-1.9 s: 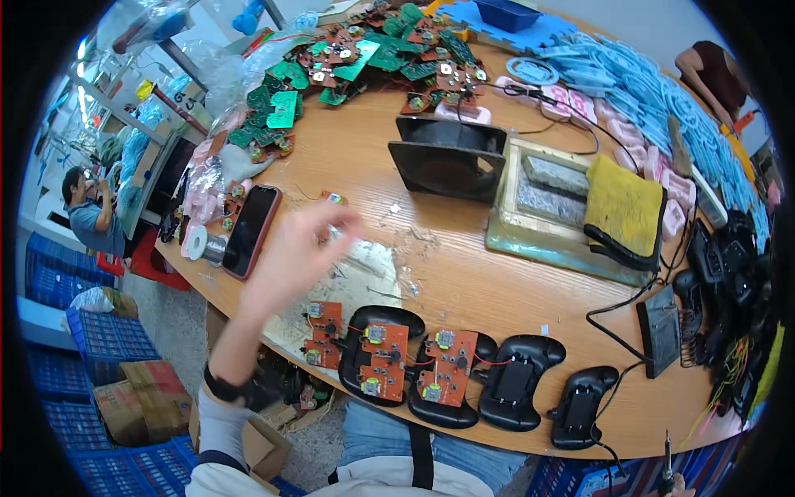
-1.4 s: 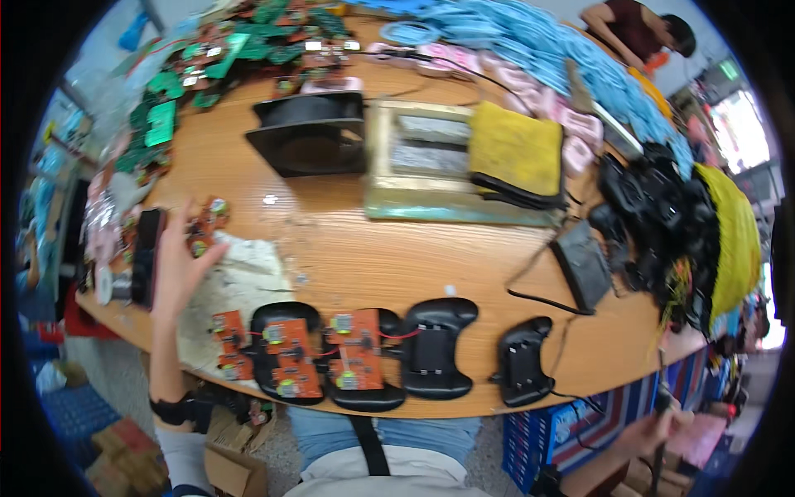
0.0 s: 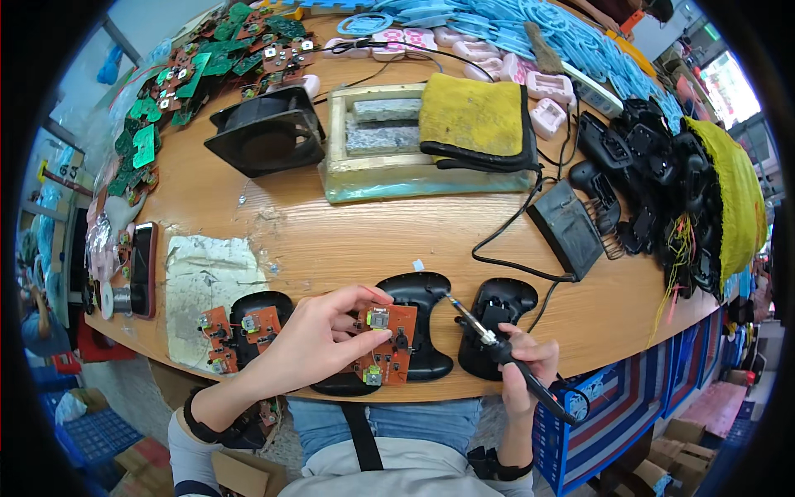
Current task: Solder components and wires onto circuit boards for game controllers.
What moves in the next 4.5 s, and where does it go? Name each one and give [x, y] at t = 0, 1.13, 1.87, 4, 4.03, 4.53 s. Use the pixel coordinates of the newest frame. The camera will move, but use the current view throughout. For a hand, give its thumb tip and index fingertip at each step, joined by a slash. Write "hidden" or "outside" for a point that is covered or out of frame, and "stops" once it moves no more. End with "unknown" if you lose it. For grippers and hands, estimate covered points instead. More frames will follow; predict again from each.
soldering iron: [507, 357] [550, 372] [519, 348] [511, 340] [511, 340] [505, 333]
left hand: [384, 337]/[383, 301] [412, 362]/[433, 348] [416, 296]/[413, 291] [422, 313]/[425, 302] stops
right hand: [502, 366]/[522, 355] [563, 392]/[572, 375] [520, 369]/[543, 350] [508, 354]/[530, 343] [508, 354]/[532, 345] [508, 350]/[526, 338]

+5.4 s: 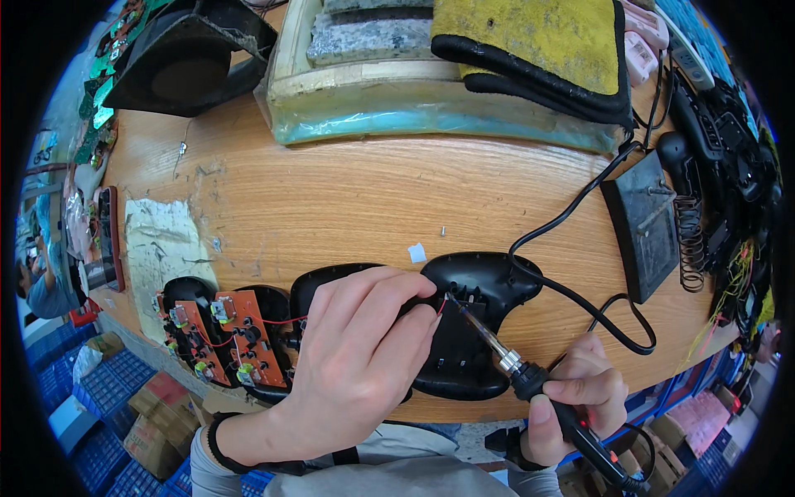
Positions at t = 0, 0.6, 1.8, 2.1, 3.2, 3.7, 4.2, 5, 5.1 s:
soldering iron: [530, 380] [551, 392] [546, 424] [556, 434] [537, 425] [538, 426] [543, 432] [549, 432] [551, 432]
brown circuit board with wires: hidden hidden [342, 339] [361, 340] [349, 318] [352, 316] [346, 341] [361, 326] [356, 323]
left hand: [420, 329]/[424, 320] [417, 328]/[423, 318] [329, 415]/[376, 408] [377, 400]/[407, 388] [425, 373]/[440, 354] [424, 385]/[444, 362] [373, 399]/[393, 393] [442, 398]/[460, 397] [435, 384]/[455, 378]
right hand: [527, 396]/[555, 389] [549, 418]/[582, 400] [550, 446]/[578, 431] [563, 454]/[586, 438] [534, 438]/[559, 431] [534, 440]/[561, 430] [541, 444]/[566, 436] [553, 451]/[571, 435] [556, 452]/[574, 435]

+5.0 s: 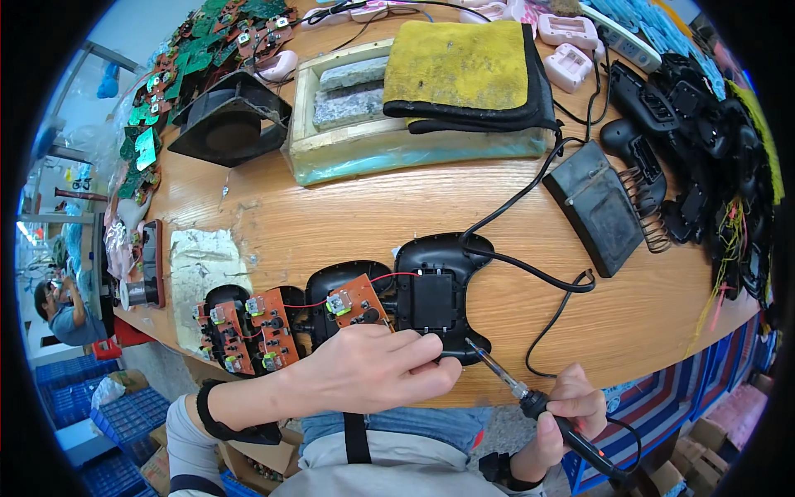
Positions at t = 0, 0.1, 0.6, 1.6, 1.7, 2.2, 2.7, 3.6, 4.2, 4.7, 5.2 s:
soldering iron: [534, 404] [536, 404] [541, 404] [516, 398] [515, 398] [511, 398] [507, 396] [499, 406] [506, 408] [509, 409] [508, 398]
black controller shell: [342, 286] [342, 286] [342, 286] [342, 286] [342, 286] [342, 286] [342, 286] [342, 286] [342, 286] [342, 286] [316, 295]
brown circuit board with wires: [358, 308] [354, 306] [339, 303] [361, 253] [367, 251] [366, 251] hidden hidden [366, 249] [366, 247] [364, 263]
left hand: [427, 371]/[440, 367] [421, 359]/[435, 350] [406, 363]/[420, 354] [411, 334]/[415, 326] [414, 336]/[418, 328] [414, 341]/[414, 335] unknown
right hand: [540, 422]/[558, 408] [544, 423]/[563, 409] [545, 424]/[563, 410] [515, 410]/[539, 400] [513, 409]/[537, 401] [509, 410]/[533, 403] [506, 407]/[529, 402] [494, 419]/[513, 415] [498, 422]/[520, 418] [501, 422]/[523, 419] [488, 436]/[528, 412]

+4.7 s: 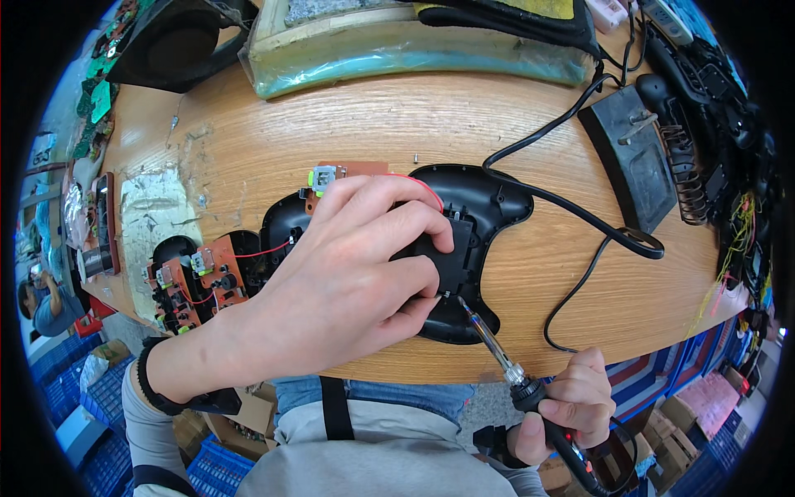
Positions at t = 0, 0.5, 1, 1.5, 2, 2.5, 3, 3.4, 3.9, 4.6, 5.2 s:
soldering iron: [529, 394] [539, 387] [496, 403] [511, 405] [638, 380] [637, 352] [638, 359] [636, 352] [636, 349] [639, 348] [635, 355]
black controller shell: [461, 252] [450, 255] [300, 281] hidden hidden hidden hidden hidden hidden hidden hidden
black controller shell: [281, 225] [289, 238] [202, 301] hidden hidden hidden hidden hidden hidden hidden hidden
black controller shell: [245, 257] [236, 271] [180, 332] hidden hidden hidden hidden hidden hidden hidden hidden
black controller shell: [174, 255] [160, 273] [139, 338] hidden hidden hidden hidden hidden hidden hidden hidden
brown circuit board with wires: [348, 175] [345, 197] [223, 264] hidden hidden hidden hidden hidden hidden hidden hidden
brown circuit board with wires: [219, 272] [203, 289] [162, 356] hidden hidden hidden hidden hidden hidden hidden hidden
brown circuit board with wires: [178, 294] [163, 313] [141, 363] hidden hidden hidden hidden hidden hidden hidden hidden
brown circuit board with wires: [155, 292] [139, 307] [114, 337] hidden hidden hidden hidden hidden hidden hidden hidden
black controller shell: hidden hidden hidden hidden [734, 86] [697, 81] [745, 140] [728, 155] hidden [294, 169] [294, 169]
black controller shell: hidden hidden hidden hidden [725, 195] [725, 195] [725, 195] [725, 195] hidden [332, 287] [332, 287]
left hand: [411, 302]/[409, 297] [398, 357]/[442, 286] [302, 361]/[291, 315] [193, 382]/[179, 365] [260, 353]/[262, 311] [657, 101]/[692, 79] [713, 127]/[745, 110] [700, 141]/[741, 145] unknown
right hand: [518, 409]/[548, 409] [510, 433]/[561, 406] [486, 427]/[520, 420] [500, 433]/[536, 420] [632, 400]/[635, 394] [635, 370]/[629, 364] [637, 371]/[628, 369] [636, 364]/[628, 361] [635, 361]/[630, 360] [641, 364]/[631, 363] [637, 370]/[625, 369]

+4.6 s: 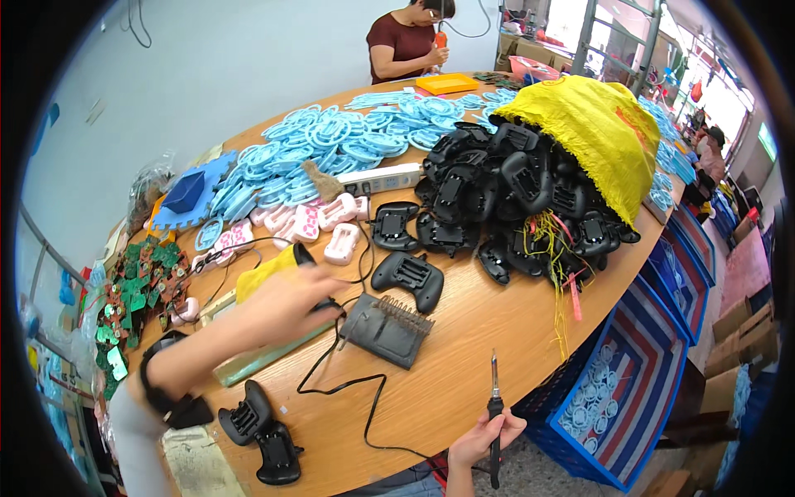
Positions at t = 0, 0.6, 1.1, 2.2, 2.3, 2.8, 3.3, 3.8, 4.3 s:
soldering iron: [496, 409] [488, 416] [508, 402] [502, 404] [493, 410] [452, 425] [435, 443] [400, 449] [398, 453]
black controller shell: [246, 414] [246, 414] [246, 414] [246, 414] [246, 414] [246, 414] [246, 414] [277, 418] [270, 417]
black controller shell: [446, 232] [453, 234] [206, 358] [211, 471] [201, 465] [209, 477] stops
black controller shell: hidden hidden [219, 368] [229, 474] stops
left hand: [337, 324]/[349, 292] [446, 254]/[468, 229] [208, 401]/[191, 367] outside/[205, 485] [234, 488]/[208, 463] outside/[236, 475] [245, 464]/[237, 441] [286, 442]/[289, 413] [278, 440]/[261, 408]
right hand: [503, 416]/[504, 420] [492, 424]/[494, 428] [519, 412]/[513, 410] [514, 413]/[509, 416] [506, 420]/[501, 422] [465, 436]/[464, 438] [446, 458]/[445, 450] [410, 460]/[410, 456] [409, 464]/[410, 459]

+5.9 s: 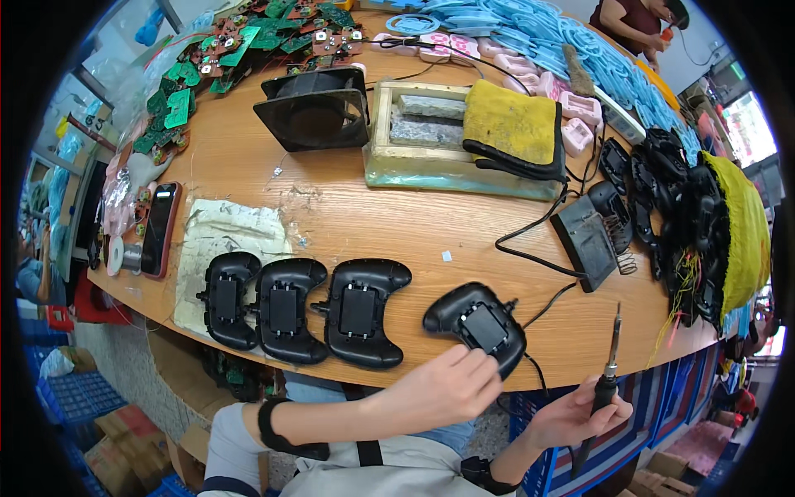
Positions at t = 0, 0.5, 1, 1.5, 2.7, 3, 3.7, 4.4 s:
soldering iron: [605, 390] [604, 388] [492, 351] [487, 343] [563, 363] [522, 371] [327, 338] [321, 334]
black controller shell: [363, 311] [363, 311] [363, 311] [396, 315] [392, 306] stops
black controller shell: [479, 327] [473, 311] [442, 329] [456, 324] [466, 311] stops
black controller shell: [230, 299] [230, 299] [237, 297] [266, 300] [257, 303] stops
black controller shell: [288, 309] [288, 309] [288, 309] [323, 317] stops
thin solder wire: [187, 168] [187, 168] [187, 168] [187, 168] [191, 157] [214, 172] [162, 308] [238, 292]
left hand: [477, 391]/[482, 377] [488, 374]/[496, 329] [248, 319]/[227, 273] [297, 342]/[280, 293] [197, 159]/[192, 148] [209, 151]/[205, 148] [166, 305]/[159, 302] [233, 302]/[225, 299]
right hand: [618, 406]/[608, 398] [616, 405]/[607, 395] [481, 383]/[504, 366] [468, 367]/[493, 353] [571, 385]/[577, 373] [530, 396]/[541, 382] [311, 363]/[365, 341] [315, 357]/[333, 330]

